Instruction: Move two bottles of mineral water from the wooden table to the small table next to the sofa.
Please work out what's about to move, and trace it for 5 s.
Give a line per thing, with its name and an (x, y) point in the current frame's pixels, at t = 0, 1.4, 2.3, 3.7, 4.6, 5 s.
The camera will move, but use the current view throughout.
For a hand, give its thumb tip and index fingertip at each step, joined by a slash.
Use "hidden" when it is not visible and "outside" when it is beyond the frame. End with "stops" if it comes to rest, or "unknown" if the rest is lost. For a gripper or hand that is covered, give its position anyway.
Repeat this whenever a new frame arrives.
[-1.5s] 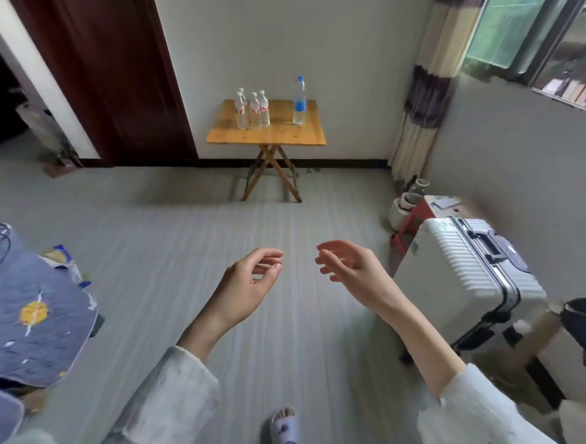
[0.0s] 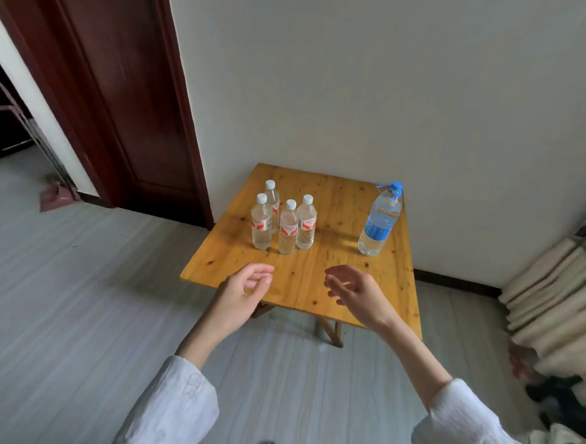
small white-capped water bottle: (262, 224) (263, 220) (314, 367) hidden hidden hidden
small white-capped water bottle: (288, 229) (285, 224) outside hidden hidden hidden
left hand: (270, 277)/(278, 270) (263, 210)/(268, 205) (314, 366)/(337, 363) unknown
right hand: (325, 275)/(322, 272) (286, 216)/(292, 211) outside unknown

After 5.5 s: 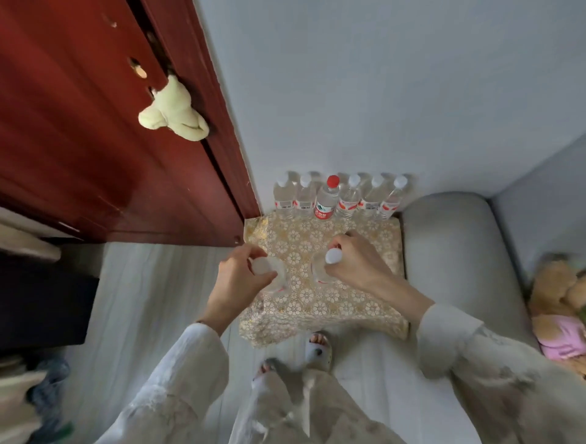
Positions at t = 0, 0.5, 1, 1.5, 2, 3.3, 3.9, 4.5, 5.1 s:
small white-capped water bottle: (269, 276) (283, 231) (286, 217) (285, 215) (291, 215) stops
small white-capped water bottle: (325, 265) (312, 229) (307, 219) (305, 217) (318, 213) stops
left hand: (276, 274)/(267, 258) (281, 222)/(280, 212) (284, 209)/(282, 198) (287, 204)/(281, 190) (242, 206)/(238, 197) unknown
right hand: (327, 267)/(328, 252) (311, 219)/(313, 211) (303, 206)/(306, 200) (298, 206)/(305, 193) (274, 199)/(281, 191) unknown

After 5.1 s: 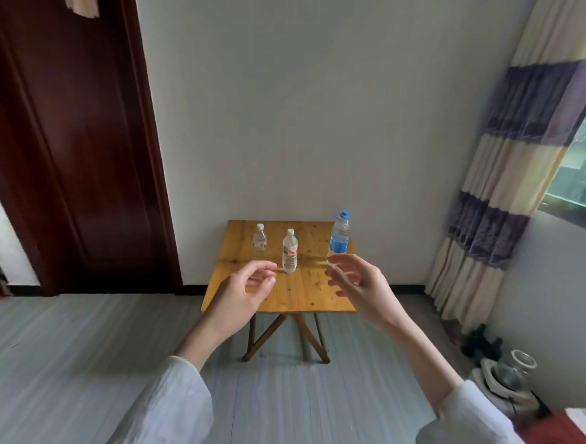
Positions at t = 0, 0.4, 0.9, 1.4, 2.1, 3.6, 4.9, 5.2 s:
small white-capped water bottle: (260, 243) (260, 243) (260, 243) (261, 240) (272, 239) hidden hidden hidden
left hand: (275, 276)/(281, 264) (273, 207)/(277, 201) (265, 210)/(267, 207) (263, 231)/(262, 223) (277, 230)/(278, 226) unknown
right hand: (328, 266)/(323, 259) (307, 201)/(305, 200) (292, 207)/(293, 206) (287, 234)/(290, 227) (298, 238)/(301, 234) unknown

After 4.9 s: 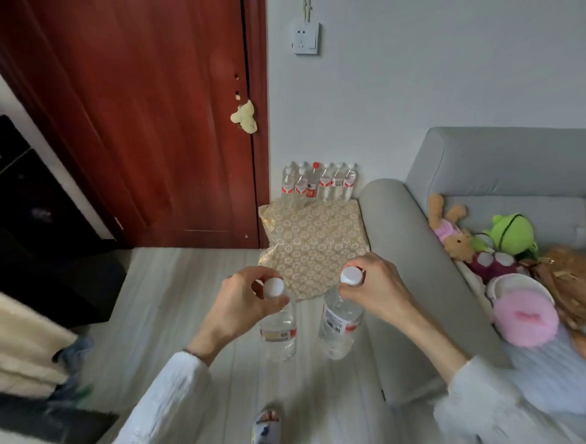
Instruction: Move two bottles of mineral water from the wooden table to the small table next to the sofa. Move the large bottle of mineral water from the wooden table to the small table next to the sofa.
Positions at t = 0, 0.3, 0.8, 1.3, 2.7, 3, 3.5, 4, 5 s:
small white-capped water bottle: (277, 322) (285, 210) (311, 174) (318, 176) (315, 164) (315, 164) hidden hidden hidden
small white-capped water bottle: (342, 316) (331, 211) (342, 174) (331, 172) (326, 168) (326, 168) hidden hidden hidden
left hand: (290, 298)/(284, 282) (294, 201)/(290, 189) (314, 170)/(311, 163) (318, 176)/(316, 171) (304, 163)/(301, 162) (274, 159)/(270, 158) (270, 226)/(262, 225) outside unknown
right hand: (344, 286)/(342, 279) (341, 204)/(342, 194) (340, 171)/(343, 166) (331, 173)/(334, 171) (318, 152)/(317, 156) (292, 143)/(288, 146) (262, 193)/(262, 191) outside unknown

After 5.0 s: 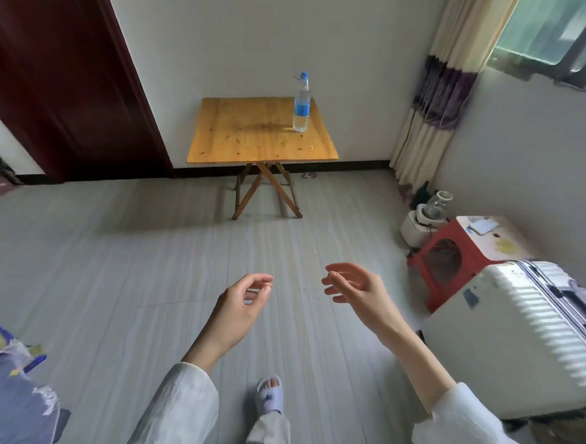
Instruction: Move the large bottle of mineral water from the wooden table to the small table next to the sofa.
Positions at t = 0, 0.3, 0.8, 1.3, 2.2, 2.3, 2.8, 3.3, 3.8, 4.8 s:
large blue-capped water bottle: (301, 104) (301, 104) (301, 104) (301, 104) (303, 102) (304, 102) (305, 102) (315, 99) (361, 107) outside
left hand: (268, 287)/(276, 281) (263, 165)/(268, 161) (274, 113)/(278, 108) (279, 87)/(281, 83) (302, 93)/(302, 84) (302, 92)/(302, 84) (303, 94)/(304, 92) (313, 89)/(316, 88) (354, 91)/(372, 95) outside
right hand: (329, 270)/(324, 268) (312, 155)/(308, 153) (308, 102)/(307, 102) (305, 80)/(304, 83) (302, 104)/(309, 103) (302, 105)/(310, 103) (302, 98)/(308, 99) (312, 89)/(319, 98) (352, 96)/(369, 105) outside

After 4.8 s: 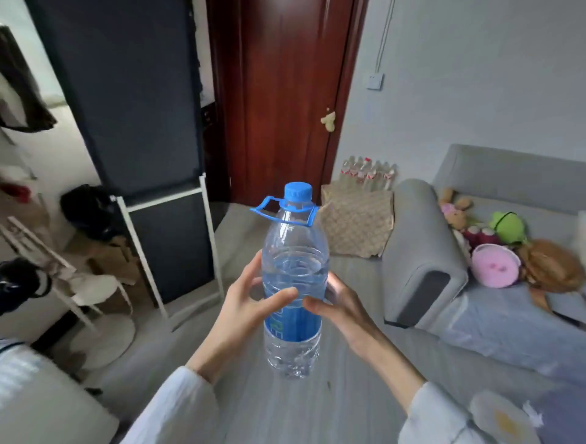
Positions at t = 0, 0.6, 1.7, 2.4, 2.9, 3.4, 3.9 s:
large blue-capped water bottle: (295, 287) (356, 172) (376, 142) (386, 169) (382, 174) (382, 173) (382, 170)
left hand: (298, 290)/(288, 248) (359, 169)/(354, 154) (376, 140)/(374, 134) (387, 169)/(385, 161) (383, 176)/(381, 167) (383, 176)/(381, 165) (380, 169)/(378, 165)
right hand: (299, 302)/(297, 271) (359, 178)/(358, 171) (376, 148)/(378, 146) (386, 174)/(388, 168) (382, 180)/(384, 173) (383, 177)/(384, 170) (386, 171)/(386, 168)

